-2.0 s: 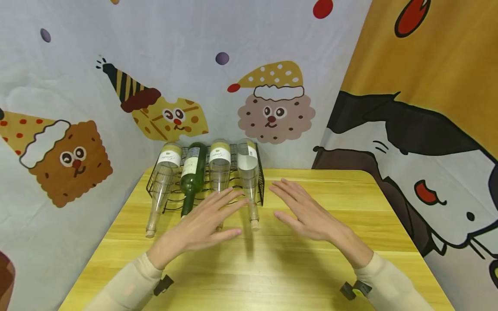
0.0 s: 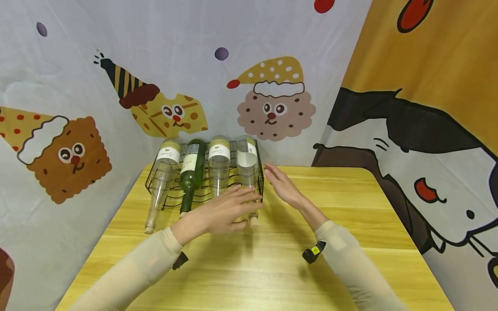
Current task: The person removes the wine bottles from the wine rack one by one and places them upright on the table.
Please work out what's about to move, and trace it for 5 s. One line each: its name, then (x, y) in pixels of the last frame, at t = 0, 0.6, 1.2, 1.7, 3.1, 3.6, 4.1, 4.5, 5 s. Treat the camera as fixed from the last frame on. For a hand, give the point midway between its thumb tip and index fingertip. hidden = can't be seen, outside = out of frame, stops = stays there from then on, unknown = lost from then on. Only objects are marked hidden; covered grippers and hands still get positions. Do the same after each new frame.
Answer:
clear glass wine bottle with cork: (247, 172) (247, 172) (249, 172) (250, 171) (247, 162) (244, 159) (241, 160) (238, 165) (234, 177)
left hand: (258, 214) (258, 214) (260, 211) (259, 207) (244, 182) (238, 176) (236, 174) (230, 176) (220, 183)

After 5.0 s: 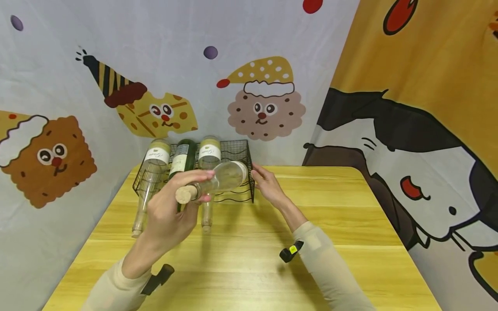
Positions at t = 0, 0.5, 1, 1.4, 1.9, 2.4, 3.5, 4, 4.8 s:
clear glass wine bottle with cork: (223, 178) (228, 194) (232, 212) (233, 226) (235, 234) (238, 230) stops
left hand: (209, 184) (217, 192) (230, 201) (233, 204) (240, 208) (245, 197) (185, 186) (127, 175) (123, 173)

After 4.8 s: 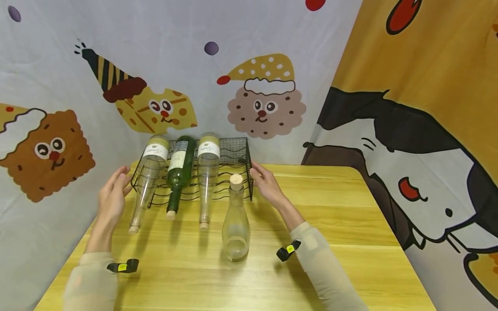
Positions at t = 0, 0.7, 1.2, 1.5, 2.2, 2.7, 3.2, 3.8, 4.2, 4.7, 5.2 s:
left hand: (122, 169) (132, 170) (135, 172) (136, 174) stops
right hand: (252, 165) (252, 165) (253, 165) (252, 165) (254, 165) (263, 163) (260, 168) (247, 183) (238, 188) (231, 196) (230, 196)

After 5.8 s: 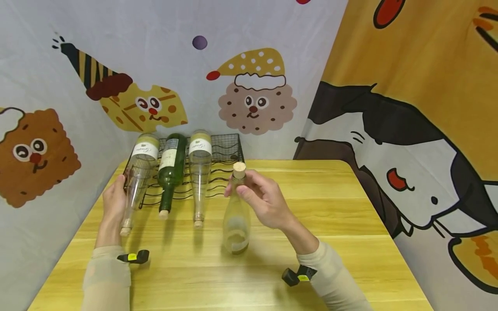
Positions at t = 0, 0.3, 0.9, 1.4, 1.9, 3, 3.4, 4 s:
clear glass wine bottle with cork: (237, 217) (252, 209) (283, 194) (296, 185) (312, 176) (336, 165) (338, 162) (339, 161)
right hand: (233, 185) (252, 174) (293, 155) (311, 145) (327, 138) (357, 123) (360, 120) (361, 119)

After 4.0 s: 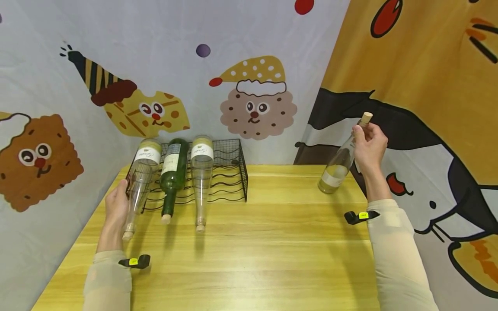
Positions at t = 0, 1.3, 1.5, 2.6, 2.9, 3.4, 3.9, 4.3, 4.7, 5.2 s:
right hand: (360, 123) (372, 127) (378, 130) (322, 148) (302, 153) (281, 159) (264, 164) (256, 166) (249, 166) (247, 168)

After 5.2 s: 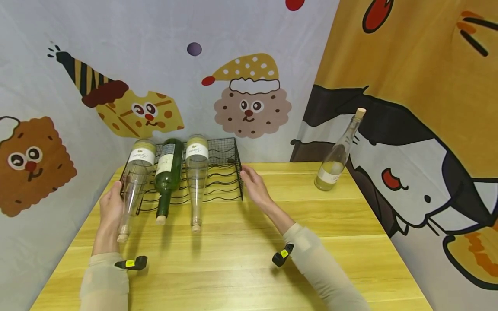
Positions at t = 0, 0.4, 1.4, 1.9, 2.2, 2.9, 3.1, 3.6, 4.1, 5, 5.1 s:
left hand: (123, 186) (123, 186) (123, 183) (110, 179) (92, 179) (118, 177) (143, 184) (185, 202) (192, 208) (200, 217) (201, 217)

